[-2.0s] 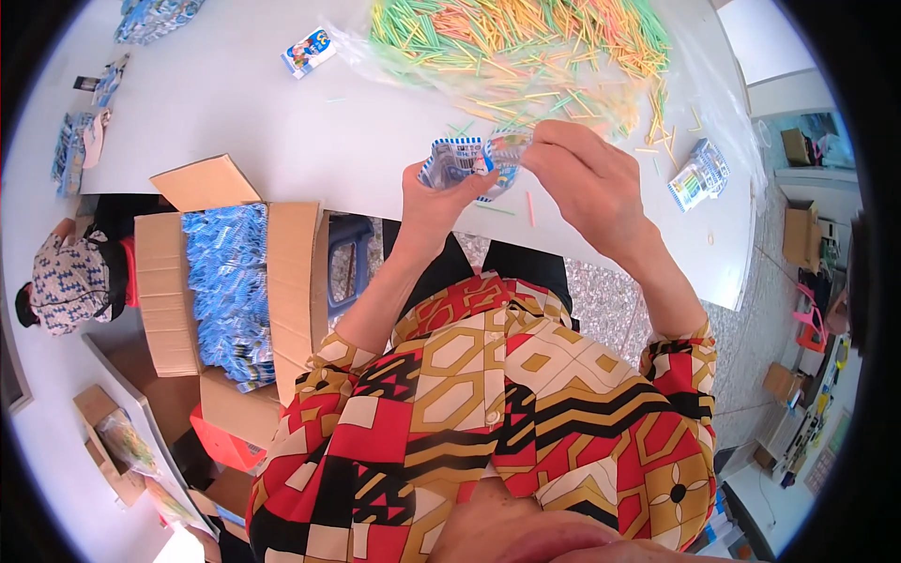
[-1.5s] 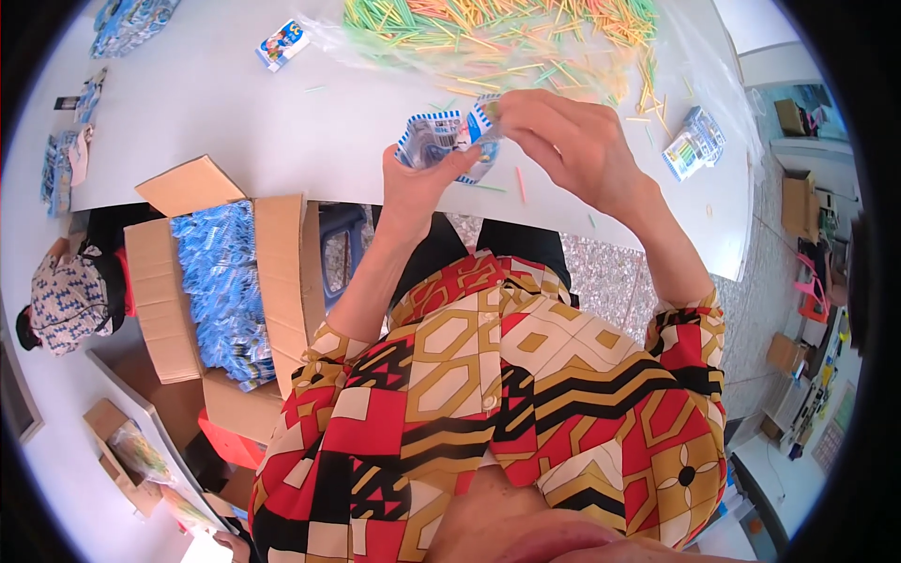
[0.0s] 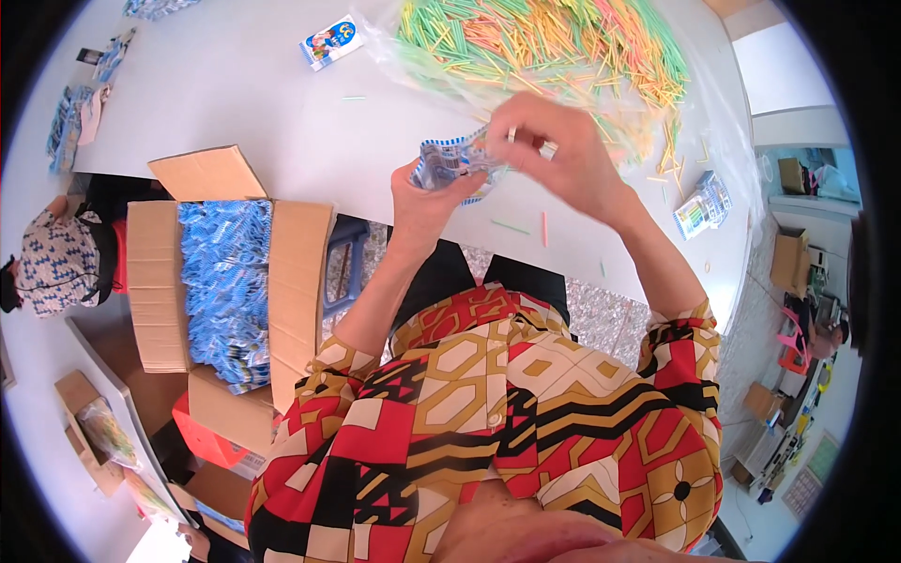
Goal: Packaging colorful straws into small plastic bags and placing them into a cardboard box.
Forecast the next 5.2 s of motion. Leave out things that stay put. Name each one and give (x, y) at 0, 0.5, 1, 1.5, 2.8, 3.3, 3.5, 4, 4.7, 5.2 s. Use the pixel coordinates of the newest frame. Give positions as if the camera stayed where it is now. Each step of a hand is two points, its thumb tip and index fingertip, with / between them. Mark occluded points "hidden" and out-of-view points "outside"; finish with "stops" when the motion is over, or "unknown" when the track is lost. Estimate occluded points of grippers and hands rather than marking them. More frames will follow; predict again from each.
stack of empty blue-striped plastic bags: (441, 163) (414, 169) (429, 168) (438, 171) (445, 167) (475, 170) (483, 171) (488, 175) (494, 169) (488, 165)
small blue-striped plastic bag: (483, 156) (459, 148) (473, 146) (483, 152) (510, 158) (528, 179) (536, 180) (543, 182) (549, 186) (553, 178)
bunch of colorful straws: hidden hidden hidden hidden (559, 154) (598, 153) (586, 158) (594, 148) (585, 155) (567, 172)
left hand: (477, 176)/(472, 159) (461, 173)/(446, 149) (477, 174)/(463, 148) (484, 177)/(473, 156) (491, 176)/(479, 159) (503, 186)/(498, 175) (510, 189)/(503, 176) (514, 195)/(510, 178) (527, 192)/(522, 175) (520, 187)/(516, 173)
right hand: (501, 141)/(497, 133) (472, 34)/(488, 33) (468, 36)/(494, 8) (473, 32)/(482, 24) (546, 153)/(549, 142) (566, 148)/(560, 136) (555, 155)/(551, 143) (567, 142)/(558, 133) (555, 158)/(550, 143) (559, 154)/(547, 140)

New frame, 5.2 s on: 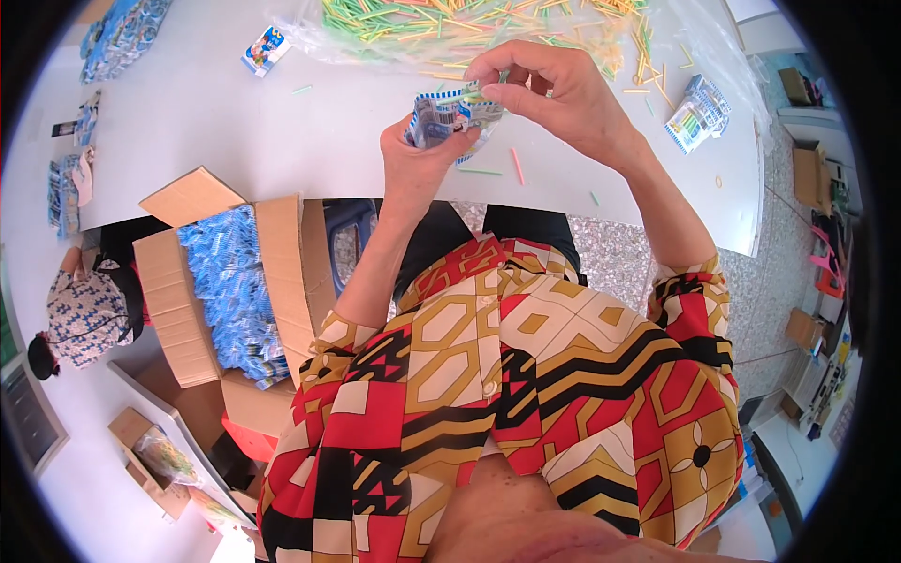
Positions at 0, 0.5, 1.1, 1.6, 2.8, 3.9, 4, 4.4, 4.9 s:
stack of empty blue-striped plastic bags: (434, 118) (432, 119) (423, 122) (425, 122) (449, 124) (422, 123) (422, 125) (414, 125) (396, 134)
small blue-striped plastic bag: (479, 113) (474, 109) (474, 114) (560, 70) (673, 119) stops
small blue-striped plastic bag: hidden hidden hidden hidden (469, 129) (468, 141) (465, 140) (455, 134) (431, 134)
bunch of colorful straws: (479, 101) (475, 100) (476, 102) (551, 83) (670, 126) stops
left hand: (472, 132)/(466, 118) (468, 132)/(460, 123) (469, 138)/(458, 117) (467, 130)/(459, 116) (482, 133)/(480, 127) (467, 141)/(460, 116) (469, 146)/(460, 123) (460, 137)/(447, 119) (443, 142)/(430, 125)
right hand: (490, 86)/(474, 75) (545, 68)/(540, 58) (513, 72)/(503, 63) (587, 80)/(576, 75) (485, 118)/(486, 101) (479, 117)/(478, 109) (477, 122)/(469, 109) (479, 130)/(469, 111) (448, 110)/(440, 101)

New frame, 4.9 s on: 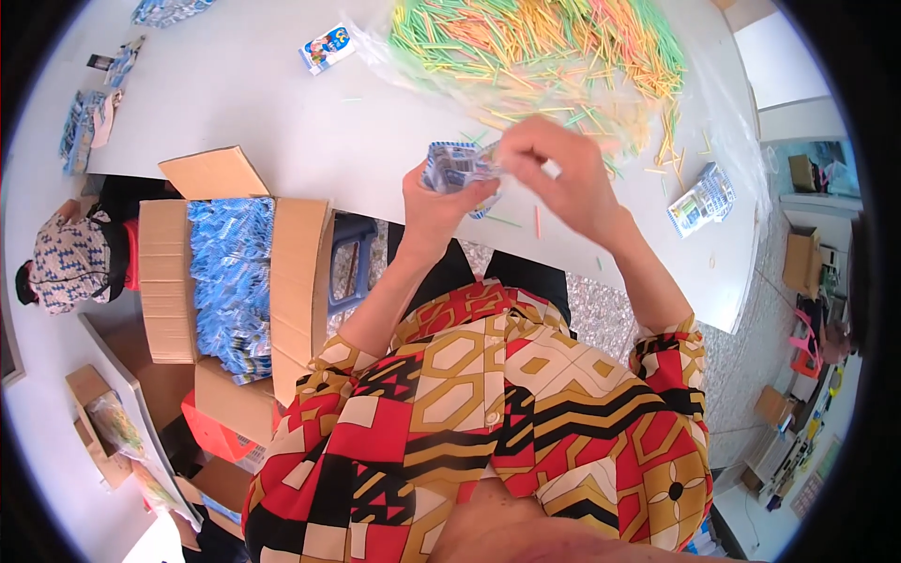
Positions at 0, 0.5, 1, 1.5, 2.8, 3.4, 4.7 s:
stack of empty blue-striped plastic bags: (449, 166) (430, 178) (439, 183) (448, 187) (448, 159) (486, 163) (427, 149)
small blue-striped plastic bag: (486, 176) (474, 171) (480, 176) (493, 184) (499, 160) (529, 190) (475, 174)
bunch of mostly green straws: hidden hidden hidden hidden (569, 80) (569, 160) (486, 139)
left hand: (493, 186)/(483, 166) (473, 194)/(457, 174) (480, 196)/(466, 179) (489, 205)/(475, 183) (485, 174)/(475, 160) (517, 182)/(509, 166) (471, 164)/(458, 141)
right hand: (511, 159)/(506, 149) (461, 55)/(465, 36) (477, 62)/(476, 48) (473, 59)/(475, 51) (540, 86)/(536, 86) (539, 163)/(536, 153) (513, 215)/(514, 208)

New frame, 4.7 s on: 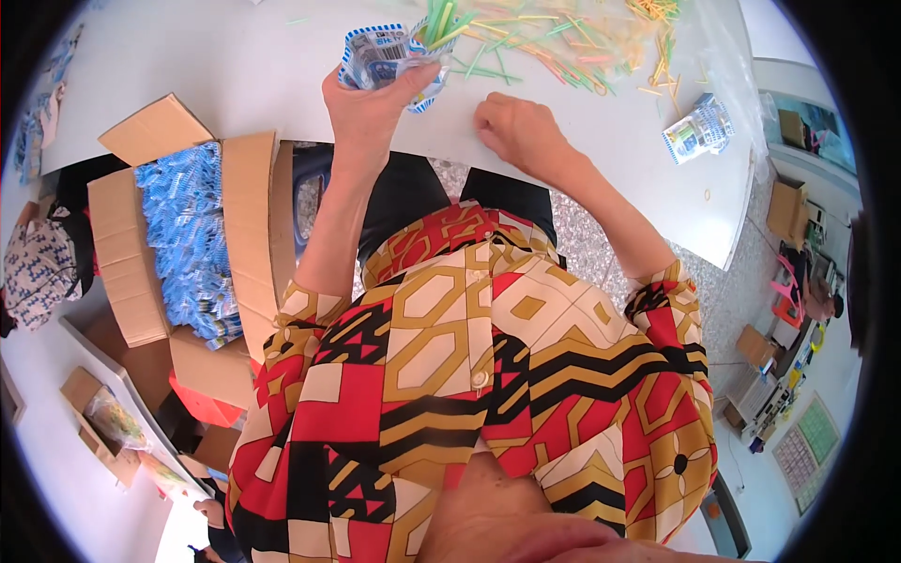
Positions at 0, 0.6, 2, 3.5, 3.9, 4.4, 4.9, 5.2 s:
stack of empty blue-striped plastic bags: (376, 59) (391, 65) (420, 66) (465, 72) (452, 72) (423, 73) (436, 79) (443, 82)
small blue-striped plastic bag: (428, 70) (441, 79) (479, 86) (672, 138) stops
bunch of mostly green straws: (441, 28) (457, 40) (495, 51) (667, 141) (677, 138) stops
left hand: (430, 70)/(413, 47) (440, 82)/(422, 56) (475, 88)/(462, 66) (493, 76)/(498, 67) (488, 92)/(483, 72) (475, 90)/(471, 70) (478, 92)/(473, 79) (477, 94)/(475, 83)
right hand: (484, 131)/(486, 122) (487, 73)/(479, 60) (547, 26)/outside (676, 114)/(686, 103) (489, 72)/(497, 63) (504, 58)/(502, 51) (492, 73)/(490, 66) (498, 74)/(491, 58)

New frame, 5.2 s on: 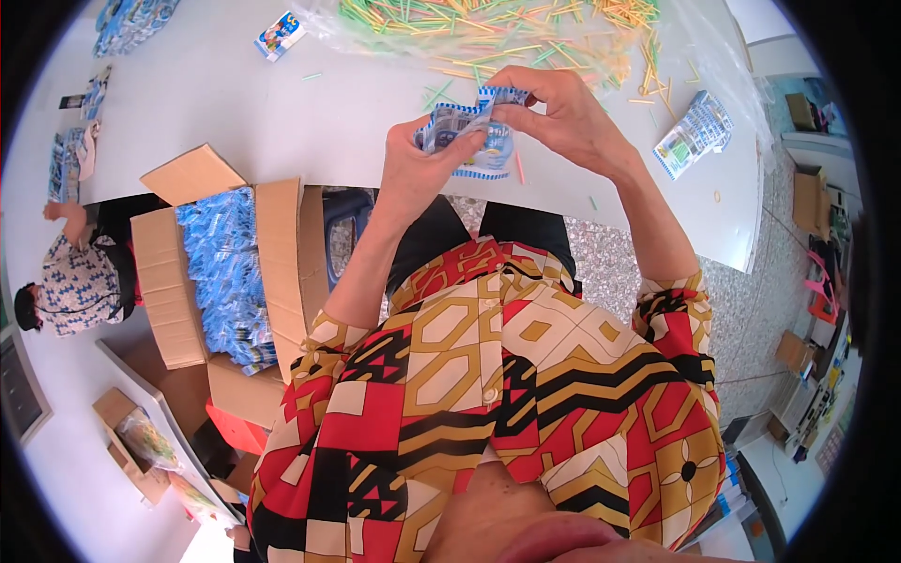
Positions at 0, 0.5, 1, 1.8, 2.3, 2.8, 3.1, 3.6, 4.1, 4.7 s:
stack of empty blue-striped plastic bags: (446, 128) (434, 134) (425, 139) (432, 139) (429, 144) (352, 154) (347, 157) (348, 160) (357, 160) (363, 155)
small blue-striped plastic bag: (490, 134) (489, 128) (484, 130) (480, 136) (472, 136) (400, 119) (393, 125) (393, 128) (404, 130) (411, 126)
left hand: (478, 137)/(477, 126) (471, 134)/(470, 122) (470, 141)/(463, 132) (470, 142)/(465, 139) (465, 143)/(460, 138) (395, 131)/(381, 123) (388, 137)/(376, 126) (388, 140)/(378, 133) (396, 142)/(386, 135) (405, 137)/(394, 127)
right hand: (495, 115)/(487, 100) (505, 109)/(506, 80) (505, 110)/(508, 83) (511, 129)/(498, 114) (483, 136)/(479, 120) (403, 13)/(404, 15) (375, 17)/(388, 11) (379, 13)/(383, 11) (395, 14)/(407, 2) (405, 35)/(406, 18)

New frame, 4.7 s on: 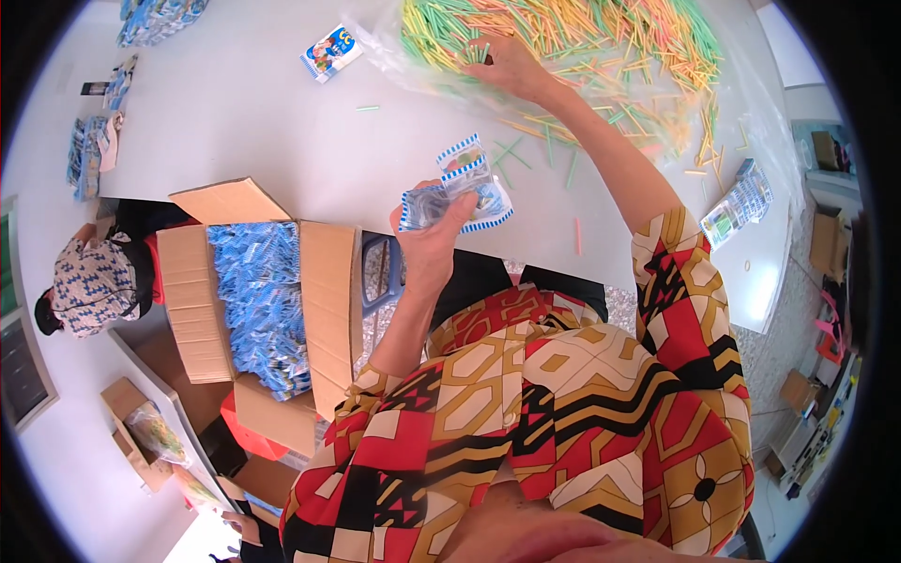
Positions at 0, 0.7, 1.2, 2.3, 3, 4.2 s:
stack of empty blue-striped plastic bags: (424, 208) (435, 193) (484, 179) (481, 172) (514, 173) (533, 180)
small blue-striped plastic bag: (474, 183) (488, 170) (536, 183) (551, 186) (663, 180) (707, 226)
bunch of green and yellow straws: (477, 53) (542, 31) (585, 139) (557, 143) (655, 187) (705, 228)
left hand: (468, 194)/(457, 181) (477, 184)/(465, 174) (518, 179)/(510, 173) (532, 177)/(523, 165) (543, 173)/(547, 166) (561, 197)/(558, 176)
right hand: (460, 68)/(460, 48) (522, 50)/(529, 50) (542, 150)/(535, 136) (601, 120)/(555, 90) (678, 172)/(671, 161) (566, 185)/(571, 176)

